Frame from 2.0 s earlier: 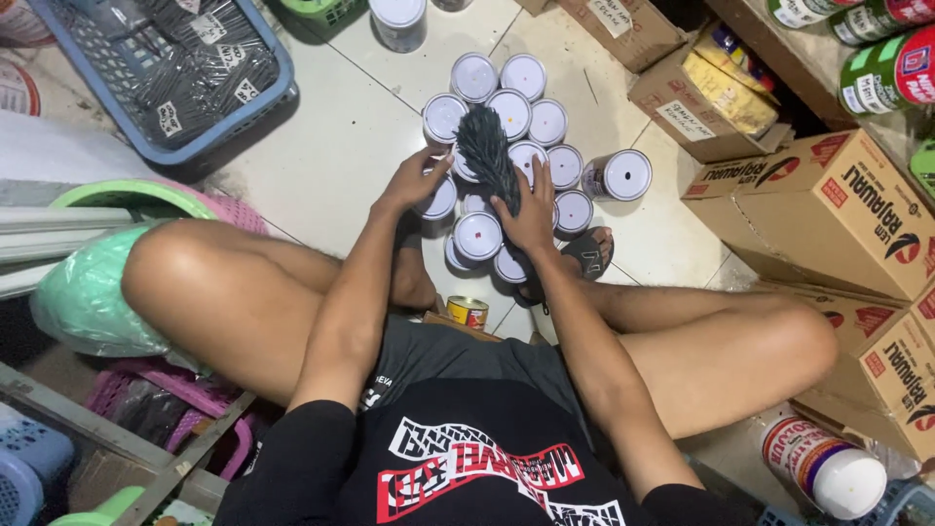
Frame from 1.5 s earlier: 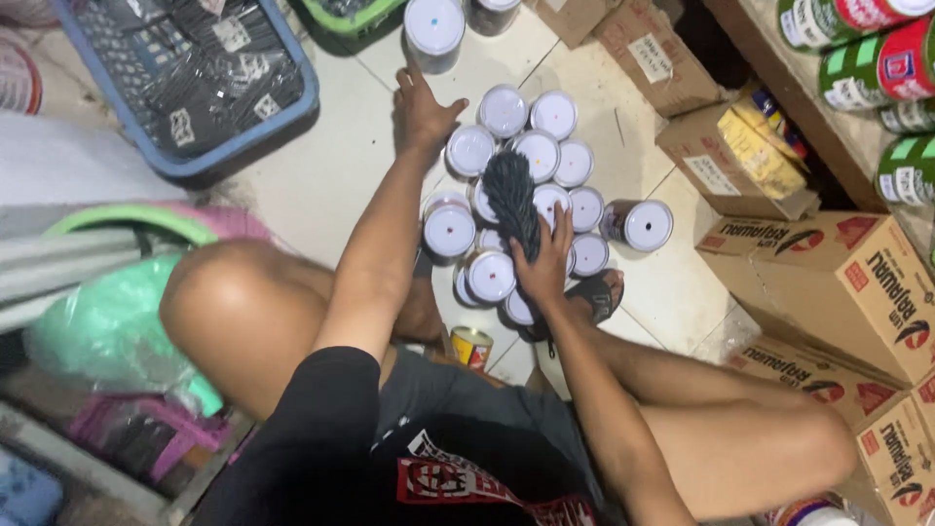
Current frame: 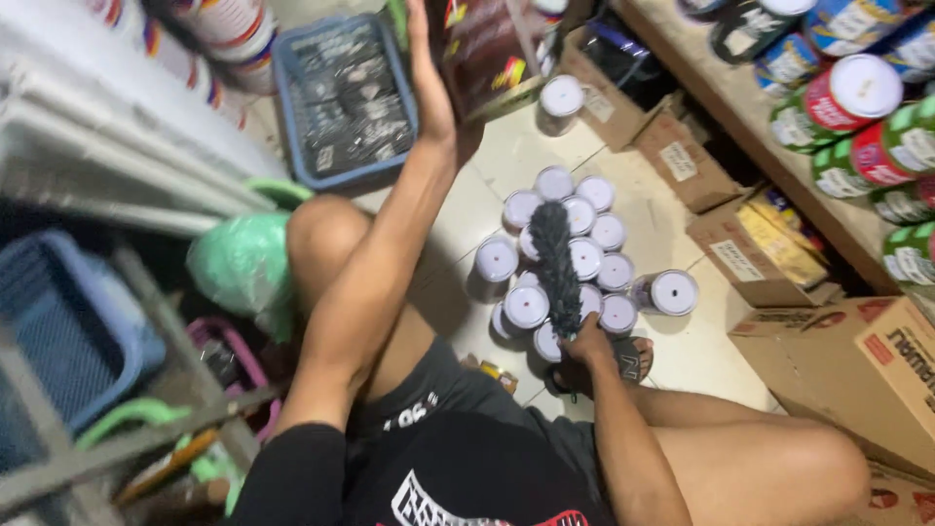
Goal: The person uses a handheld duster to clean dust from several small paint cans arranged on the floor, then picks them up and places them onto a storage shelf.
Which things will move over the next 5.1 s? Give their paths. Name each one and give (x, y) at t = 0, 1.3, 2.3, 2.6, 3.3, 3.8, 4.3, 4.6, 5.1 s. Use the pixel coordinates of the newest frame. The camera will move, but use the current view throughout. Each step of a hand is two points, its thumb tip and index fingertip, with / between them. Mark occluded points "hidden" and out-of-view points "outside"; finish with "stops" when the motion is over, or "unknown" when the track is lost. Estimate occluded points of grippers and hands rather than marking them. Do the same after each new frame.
grey fluffy duster: (555, 270) (633, 78) (596, 148) (637, 104) (574, 167) (596, 148) (555, 150) (535, 166) (565, 172)
brown and blue Ligatex paint can: (489, 56) (503, 90) (517, 125) (534, 109) (515, 160) (522, 128) (512, 167) (498, 180) (495, 168)
left hand: (416, 3)/outside (460, 70)/(504, 69) (476, 79)/(535, 87) (484, 79)/(540, 90) (491, 128)/(522, 142) (492, 103)/(521, 112) (491, 139)/(520, 138) (476, 152)/(505, 148) (460, 148)/(491, 150)
right hand: (559, 340)/(587, 324) (689, 238)/(679, 242) (665, 273)/(656, 292) (676, 254)/(668, 265) (635, 278)/(630, 292) (620, 272)/(613, 276) (616, 266)/(612, 248) (605, 263)/(610, 254) (622, 266)/(619, 253)

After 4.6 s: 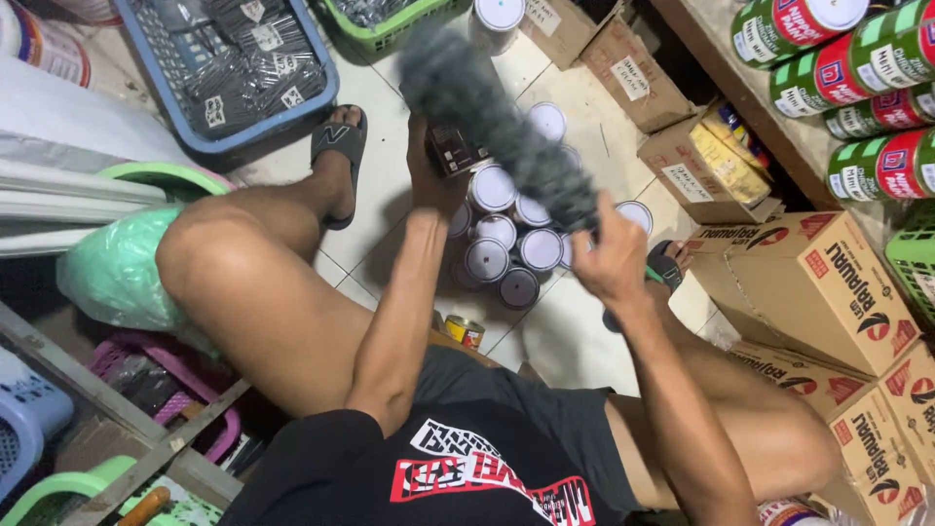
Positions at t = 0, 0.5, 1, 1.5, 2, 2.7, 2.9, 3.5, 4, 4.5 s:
grey fluffy duster: (504, 134) (538, 136) (574, 121) (530, 139) (505, 152) (513, 150) (542, 136) (522, 141) (505, 150) (572, 137)
brown and blue Ligatex paint can: (454, 139) (452, 132) (468, 119) (453, 112) (453, 123) (457, 140) (469, 127) (458, 126) (429, 97) (474, 109)
left hand: (423, 105)/(457, 94) (404, 107)/(444, 107) (403, 113)/(473, 92) (408, 114)/(456, 95) (431, 120)/(444, 144) (422, 125)/(459, 120) (429, 120)/(461, 108) (424, 118)/(447, 103) (446, 114)/(402, 85) (497, 137)/(444, 77)
right hand: (581, 229)/(586, 218) (597, 229)/(594, 213) (610, 223)/(616, 226) (567, 236)/(570, 239) (557, 229)/(561, 229) (556, 240)/(568, 218) (565, 231)/(569, 223) (577, 227)/(580, 203) (562, 248)/(564, 232) (592, 222)/(588, 223)

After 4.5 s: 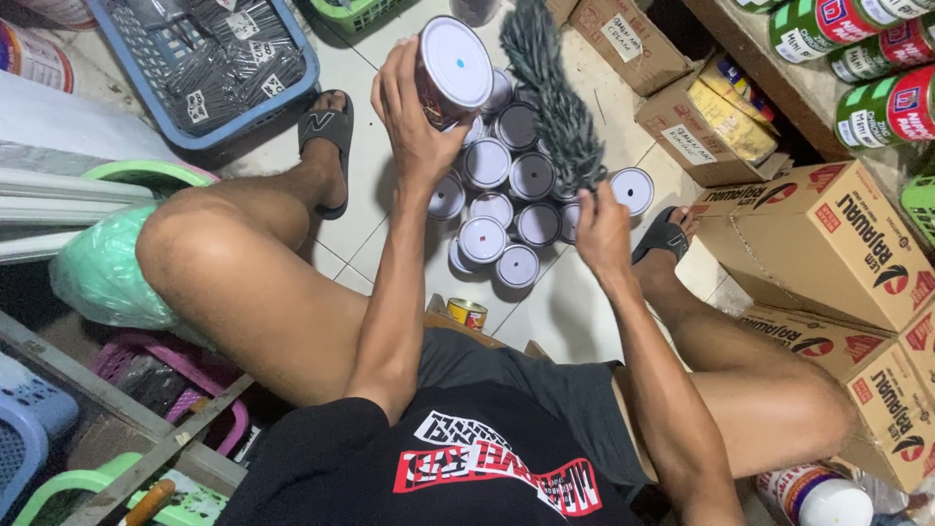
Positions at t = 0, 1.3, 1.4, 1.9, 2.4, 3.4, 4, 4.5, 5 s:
grey fluffy duster: (558, 99) (532, 115) (547, 97) (511, 123) (525, 111) (480, 143) (505, 121) (532, 117) (521, 108)
brown and blue Ligatex paint can: (450, 76) (469, 90) (473, 91) (461, 95) (466, 89) (476, 81) (473, 88) (467, 94) (448, 112)
left hand: (478, 105)/(414, 43) (472, 135)/(435, 60) (475, 137)/(436, 64) (483, 126)/(435, 62) (480, 125)/(429, 63) (487, 118)/(437, 56) (482, 125)/(435, 59) (449, 110)/(424, 61) (411, 103)/(429, 79)
right hand: (584, 189)/(580, 191) (562, 213)/(565, 216) (572, 202)/(575, 217) (561, 219)/(563, 226) (570, 212)/(564, 226) (552, 236)/(549, 254) (572, 216)/(569, 235) (557, 216)/(566, 239) (555, 229)/(558, 248)

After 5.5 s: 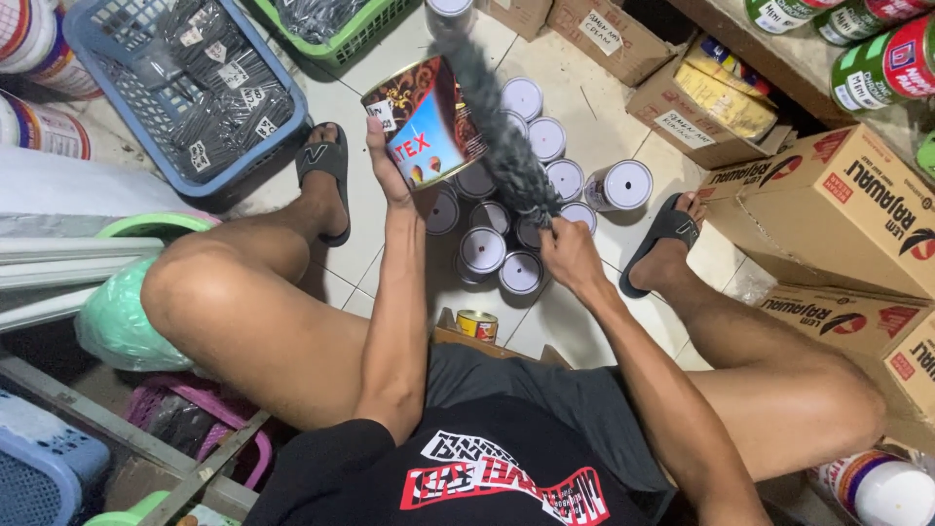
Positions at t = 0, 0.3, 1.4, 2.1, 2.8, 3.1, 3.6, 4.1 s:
grey fluffy duster: (500, 134) (476, 137) (498, 141) (522, 111) (488, 124) (503, 120) (487, 131) (448, 169)
brown and blue Ligatex paint can: (424, 124) (426, 143) (428, 122) (433, 120) (422, 126) (414, 110) (423, 121) (421, 106)
left hand: (370, 115)/(404, 92) (366, 117)/(400, 99) (362, 109)/(414, 85) (366, 104)/(423, 85) (375, 107)/(421, 89) (355, 105)/(412, 82) (376, 120)/(426, 101) (362, 105)/(415, 89)

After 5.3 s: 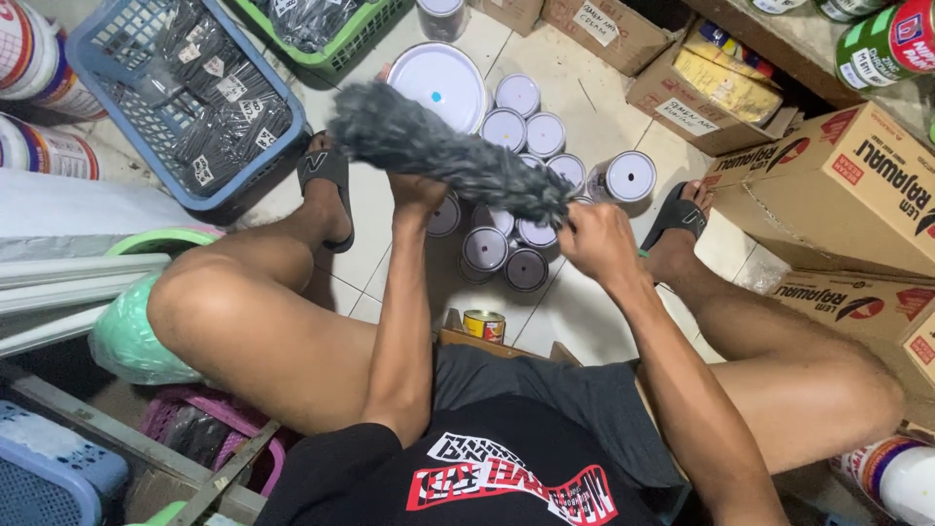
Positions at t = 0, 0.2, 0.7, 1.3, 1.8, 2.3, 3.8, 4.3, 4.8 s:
grey fluffy duster: (453, 153) (526, 95) (617, 84) (586, 88) (510, 103) (517, 194) (492, 211) stops
brown and blue Ligatex paint can: (435, 95) (437, 105) (410, 102) (422, 102) (425, 106) (430, 109) (536, 121) (546, 19) outside
left hand: (457, 156)/(442, 126) (460, 140)/(384, 76) (463, 134)/(357, 76) (468, 130)/(370, 75) (467, 132)/(373, 77) (473, 139)/(384, 82) (490, 80)/(518, 79) outside outside
right hand: (569, 223)/(581, 236) (588, 191)/(604, 214) (624, 180)/(634, 203) (622, 177)/(623, 197) (611, 198)/(611, 222) (565, 234)/(557, 240) (602, 90)/(549, 79) outside outside

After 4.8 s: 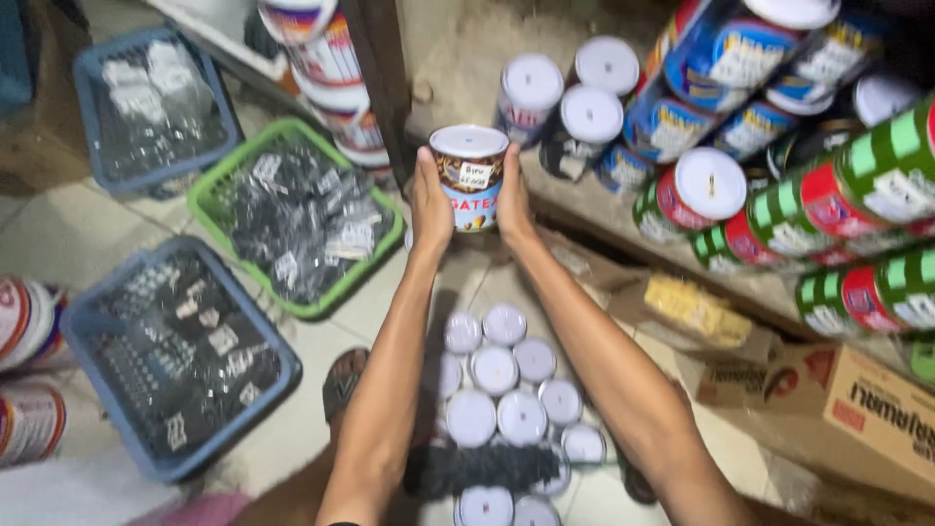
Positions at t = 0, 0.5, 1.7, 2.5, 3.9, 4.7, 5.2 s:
grey fluffy duster: (485, 469) (485, 469) (485, 469) (485, 469) (483, 460) (514, 442) (470, 416)
brown and blue Ligatex paint can: (469, 178) (451, 95) (466, 95) hidden hidden hidden hidden
brown and blue Ligatex paint can: (432, 254) (432, 254) hidden hidden (411, 284) (387, 358) (448, 339)
left hand: (420, 157)/(428, 151) (406, 82)/(416, 67) (426, 82)/(438, 57) (424, 344)/(423, 332) (440, 300)/(381, 279) (297, 411)/(371, 332) (370, 378)/(386, 339)
right hand: (503, 129)/(493, 135) (484, 65)/(467, 39) (518, 132)/(543, 81) (543, 380)/(542, 357) (547, 431)/(547, 405) (592, 441)/(590, 409) (621, 470)/(601, 433)

